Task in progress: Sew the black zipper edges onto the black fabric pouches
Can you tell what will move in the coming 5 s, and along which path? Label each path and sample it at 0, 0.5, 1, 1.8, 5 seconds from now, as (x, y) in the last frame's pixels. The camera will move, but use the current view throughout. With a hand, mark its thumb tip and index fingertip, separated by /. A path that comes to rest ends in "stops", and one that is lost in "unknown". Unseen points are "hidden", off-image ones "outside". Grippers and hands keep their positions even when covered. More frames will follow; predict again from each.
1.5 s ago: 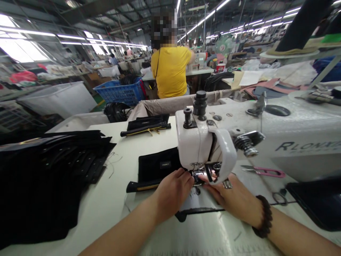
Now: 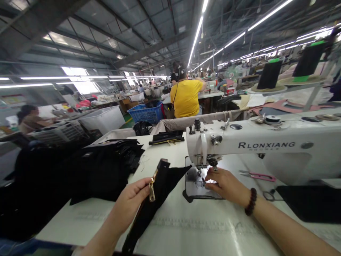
black fabric pouch with gold zipper: (156, 196) (165, 214) (169, 227) (167, 215) (142, 215)
left hand: (157, 185)/(162, 185) (153, 192)/(160, 181) (162, 196)/(162, 195) (163, 183)/(163, 180) unknown
right hand: (206, 182)/(205, 183) (191, 190)/(184, 180) (191, 196)/(186, 186) (196, 191)/(192, 185) (174, 225)/(173, 213)

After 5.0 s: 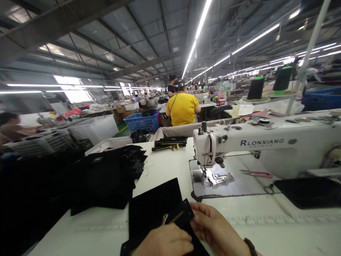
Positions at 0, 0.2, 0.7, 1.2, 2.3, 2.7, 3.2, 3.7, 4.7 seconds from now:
black fabric pouch with gold zipper: (159, 213) (162, 213) (186, 210) (197, 222) (180, 225) (181, 228) (183, 229) (177, 225) (184, 204)
right hand: (191, 220)/(188, 210) (191, 233)/(188, 217) (210, 212)/(201, 199) (220, 204)/(217, 214) (201, 210)/(215, 226) (201, 212)/(219, 230) (201, 211)/(220, 228) (203, 215)/(211, 223) (215, 202)/(203, 197)

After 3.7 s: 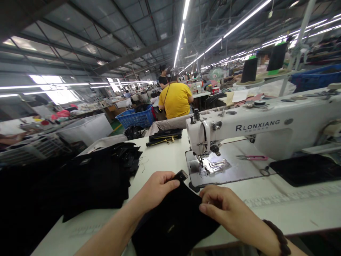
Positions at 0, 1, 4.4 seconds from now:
black fabric pouch with gold zipper: (173, 220) (181, 197) (189, 178)
left hand: (182, 183)/(180, 190) (193, 170)/(194, 174) (196, 158)/(201, 159)
right hand: (200, 207)/(209, 214) (212, 191)/(200, 188) (209, 177)/(205, 181)

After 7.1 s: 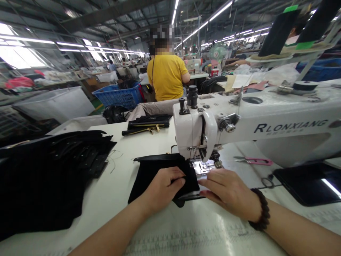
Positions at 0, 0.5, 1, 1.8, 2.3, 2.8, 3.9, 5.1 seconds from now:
black fabric pouch with gold zipper: (160, 175) (162, 176) (164, 176) (164, 176) (163, 167) (159, 158) (159, 159) (172, 208)
left hand: (183, 179)/(189, 186) (190, 189)/(197, 186) (191, 195)/(197, 190) (192, 199)/(197, 193) (188, 191)/(195, 185) (186, 174)/(190, 171) (186, 169)/(188, 169) (190, 190)/(192, 176)
right hand: (203, 189)/(200, 185) (198, 193)/(203, 202) (201, 203)/(206, 204) (204, 205)/(201, 198) (201, 199)/(196, 188) (199, 196)/(195, 180) unknown

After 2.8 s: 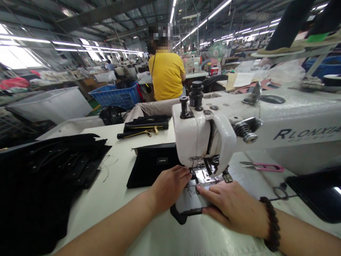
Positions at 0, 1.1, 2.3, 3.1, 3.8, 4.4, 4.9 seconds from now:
black fabric pouch with gold zipper: (157, 165) (158, 166) (173, 226) (186, 232) (182, 231) (183, 244) (186, 251)
left hand: (188, 182)/(192, 179) (188, 177)/(190, 177) (192, 203)/(194, 186) (195, 213)/(198, 190) (190, 203)/(194, 186) outside outside

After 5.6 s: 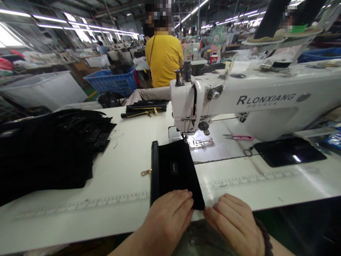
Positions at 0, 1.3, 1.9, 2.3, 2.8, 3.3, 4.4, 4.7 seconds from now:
black fabric pouch with gold zipper: (176, 175) (173, 166) (173, 163) stops
left hand: (193, 209)/(196, 201) (186, 194)/(191, 193) (184, 186)/(192, 186) (189, 184)/(190, 186) (184, 184)/(188, 189) (186, 186)/(189, 190) (184, 194)/(190, 191) (182, 195)/(190, 185)
right hand: (212, 212)/(206, 217) (203, 191)/(205, 208) (204, 189)/(200, 192) (207, 193)/(200, 195) (205, 189)/(196, 187) (203, 187)/(196, 193) (205, 194)/(193, 188) (208, 188)/(198, 189)

